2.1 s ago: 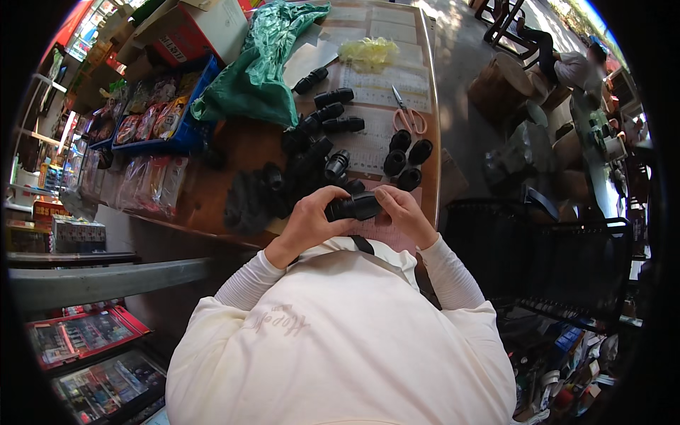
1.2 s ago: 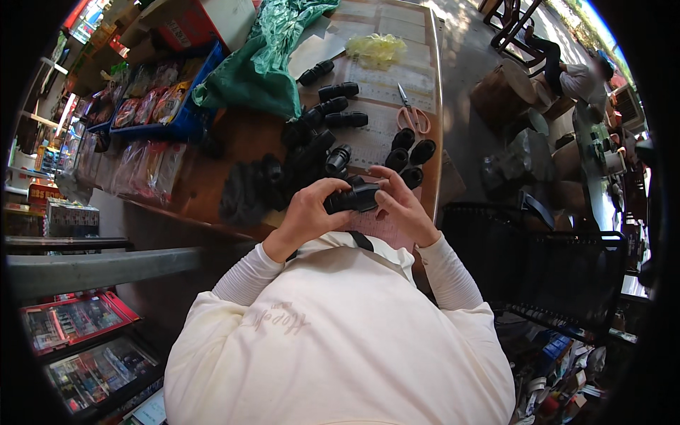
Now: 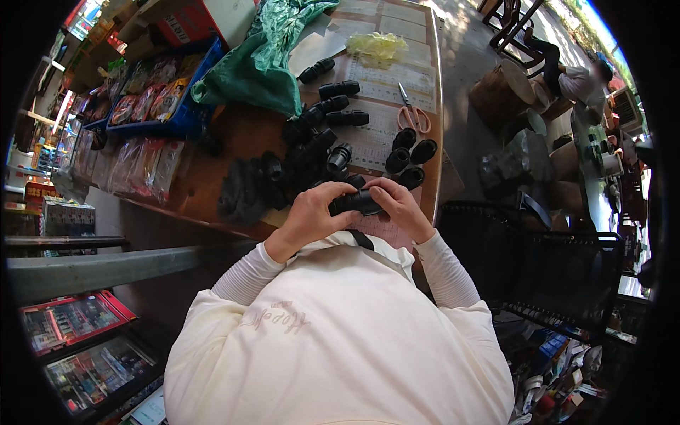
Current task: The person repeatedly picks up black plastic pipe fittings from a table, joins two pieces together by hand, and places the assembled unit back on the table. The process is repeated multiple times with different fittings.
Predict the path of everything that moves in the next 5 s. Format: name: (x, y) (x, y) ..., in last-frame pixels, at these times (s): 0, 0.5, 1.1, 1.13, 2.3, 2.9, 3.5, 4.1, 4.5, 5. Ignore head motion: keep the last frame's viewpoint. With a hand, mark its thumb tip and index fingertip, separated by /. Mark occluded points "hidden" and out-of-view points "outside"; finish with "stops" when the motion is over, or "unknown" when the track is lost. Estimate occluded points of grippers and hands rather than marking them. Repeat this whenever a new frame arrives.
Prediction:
black plastic pipe coupling: (350, 204) (346, 212) (348, 217) (348, 217) (344, 211) (341, 212) (345, 234) (342, 214) (345, 209) (348, 211)
left hand: (354, 211)/(353, 188) (346, 212)/(356, 197) (343, 227)/(357, 202) (343, 228)/(357, 202) (349, 224)/(354, 199) (341, 222)/(353, 198) (358, 244)/(366, 217) (340, 222)/(353, 206) (347, 216)/(350, 204) (350, 218)/(355, 207)
right hand: (371, 189)/(365, 191) (395, 194)/(378, 173) (396, 202)/(376, 180) (396, 203)/(376, 180) (358, 217)/(359, 193) (387, 194)/(365, 197) (374, 198)/(364, 194) (389, 187)/(372, 183) (365, 213)/(365, 192) (374, 221)/(369, 196)

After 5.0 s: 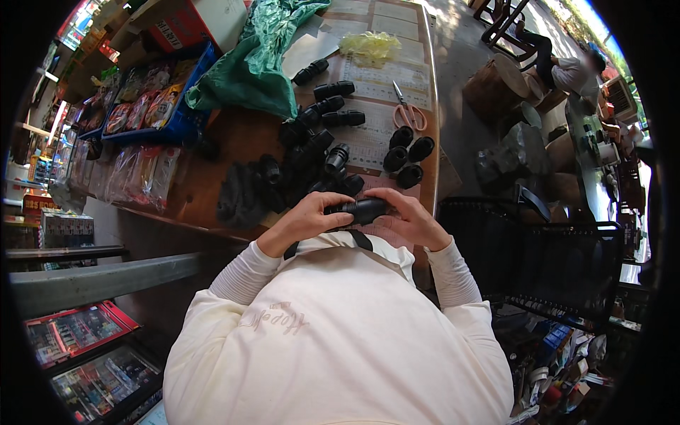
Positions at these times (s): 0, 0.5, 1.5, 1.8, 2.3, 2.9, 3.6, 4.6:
left hand: (351, 219)/(355, 207) (354, 220)/(359, 202) (359, 221)/(369, 203) (359, 221)/(367, 204) (361, 222)/(371, 204) (358, 226)/(368, 201) (356, 222)/(367, 196) (357, 221)/(353, 190)
right hand: (375, 220)/(369, 195) (383, 216)/(378, 203) (389, 214)/(389, 195) (390, 212)/(389, 198) (392, 210)/(389, 197) (394, 204)/(392, 203) (385, 219)/(381, 185) (384, 196)/(380, 187)

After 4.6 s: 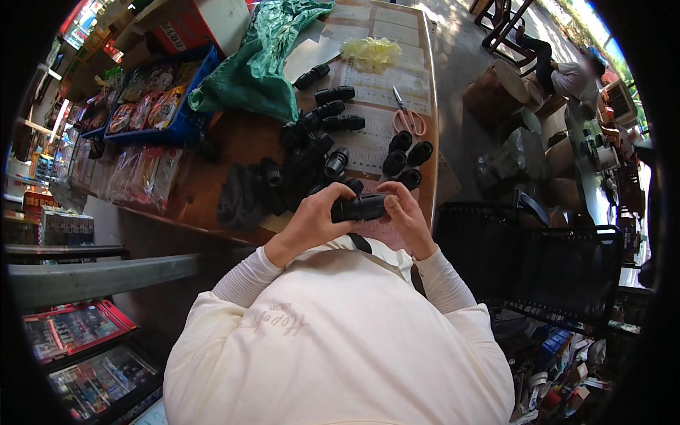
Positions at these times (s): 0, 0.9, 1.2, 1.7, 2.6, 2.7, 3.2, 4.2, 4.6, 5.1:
left hand: (355, 223)/(352, 193) (355, 215)/(354, 191) (356, 215)/(348, 190) (356, 216)/(351, 192) (354, 216)/(352, 190) (354, 216)/(353, 190) (354, 217)/(355, 192) (354, 217)/(357, 196) (348, 207)/(356, 200) (345, 213)/(358, 197)
right hand: (382, 199)/(378, 190) (387, 195)/(383, 178) (380, 195)/(380, 171) (378, 193)/(378, 166) (374, 194)/(369, 180) (371, 196)/(368, 184) (389, 187)/(378, 171) (390, 186)/(378, 176) (381, 199)/(373, 187) (399, 197)/(379, 181)

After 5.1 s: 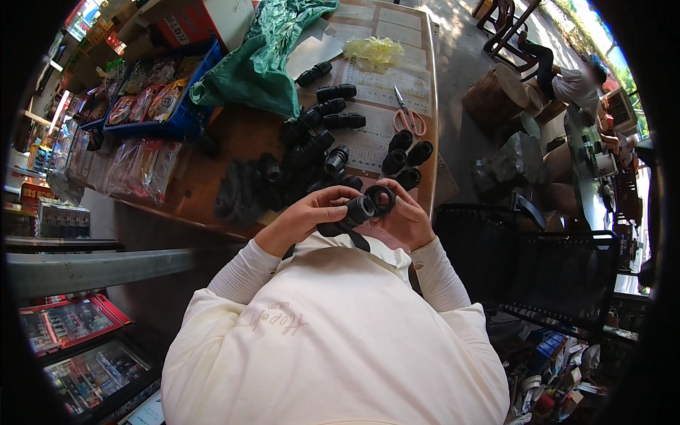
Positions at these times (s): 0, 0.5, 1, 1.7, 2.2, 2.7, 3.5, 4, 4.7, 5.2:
black plastic pipe coupling: (347, 216) (341, 220) (345, 213) (351, 212) (354, 213) (353, 212) (354, 213) (355, 214) (356, 213) (360, 205)
left hand: (345, 209)/(358, 194) (341, 208)/(358, 203) (348, 217)/(354, 202) (353, 220)/(362, 202) (356, 221)/(365, 203) (355, 220)/(363, 203) (358, 220)/(367, 205) (359, 219)/(369, 206) (356, 219)/(368, 204) (359, 215)/(366, 192)
right hand: (399, 195)/(380, 179) (391, 204)/(371, 188) (376, 216)/(370, 192) (378, 220)/(379, 200) (390, 213)/(388, 201) (384, 213)/(386, 202) (386, 214)/(386, 201) (388, 210)/(386, 198) (383, 216)/(386, 195) (377, 203)/(382, 190)

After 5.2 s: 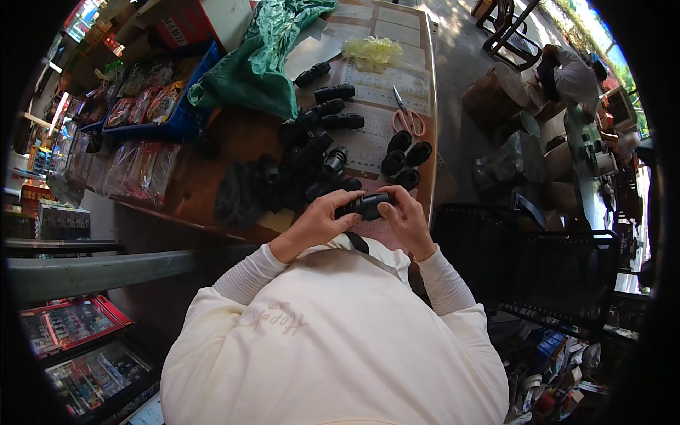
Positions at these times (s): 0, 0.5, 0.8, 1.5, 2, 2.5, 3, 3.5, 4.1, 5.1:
black plastic pipe coupling: (359, 207) (397, 112) (399, 127) stops
black plastic pipe coupling: (314, 147) (313, 149) (314, 148) (346, 170) (346, 191) (346, 195) (348, 192) (349, 195) (353, 206) (345, 215)
black threaded cap nut: hidden hidden hidden (360, 160) (362, 187) (364, 193) (366, 189) (367, 192) (371, 200) (369, 200)
left hand: (357, 217)/(365, 194) (315, 166)/(301, 135) (317, 165)/(306, 140) (344, 186)/(337, 159) (348, 205)/(345, 179) (347, 208)/(345, 181) (347, 206)/(344, 181) (350, 207)/(348, 182) (353, 210)/(356, 203) (346, 203)/(354, 208)
right hand: (376, 205)/(380, 192) (401, 114)/(411, 99) (394, 120)/(403, 111) (348, 154)/(359, 156) (369, 188)/(369, 167) (368, 192)/(368, 172) (370, 184)/(363, 176) (370, 184)/(363, 183) (386, 194)/(369, 173) (383, 206)/(371, 179)

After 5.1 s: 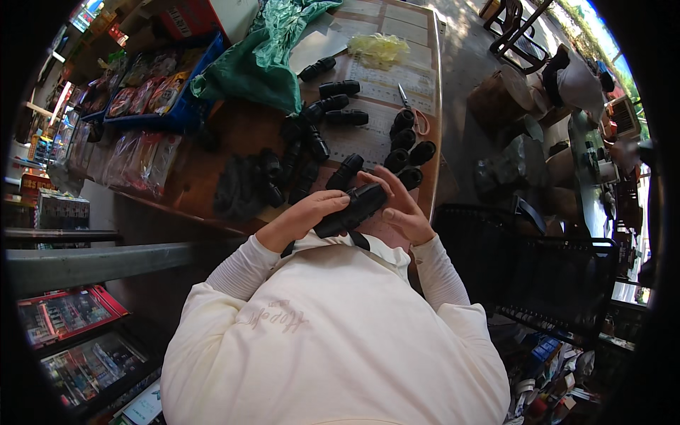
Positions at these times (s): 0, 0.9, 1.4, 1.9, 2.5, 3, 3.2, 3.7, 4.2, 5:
black plastic pipe coupling: (346, 212) (346, 216) (352, 212) (353, 209) (356, 212) (355, 212) (356, 212) (358, 211) (362, 206) (360, 217)
black threaded cap nut: (371, 198) (384, 211) (377, 211) (375, 208) (374, 213) (375, 211) (377, 210) (377, 209) (380, 205) (384, 210)
left hand: (347, 200)/(355, 205) (342, 219)/(356, 199) (351, 220)/(359, 199) (351, 218)/(359, 195) (351, 221)/(361, 197) (353, 221)/(364, 198) (354, 221)/(365, 198) (355, 220)/(365, 198) (355, 218)/(360, 180) (357, 198)/(368, 215)
right hand: (385, 204)/(374, 177) (396, 193)/(377, 196) (374, 213)/(370, 196) (367, 221)/(368, 195) (377, 225)/(374, 208) (383, 217)/(383, 202) (387, 219)/(387, 203) (387, 221)/(389, 192) (381, 214)/(380, 194) (392, 222)/(384, 202)

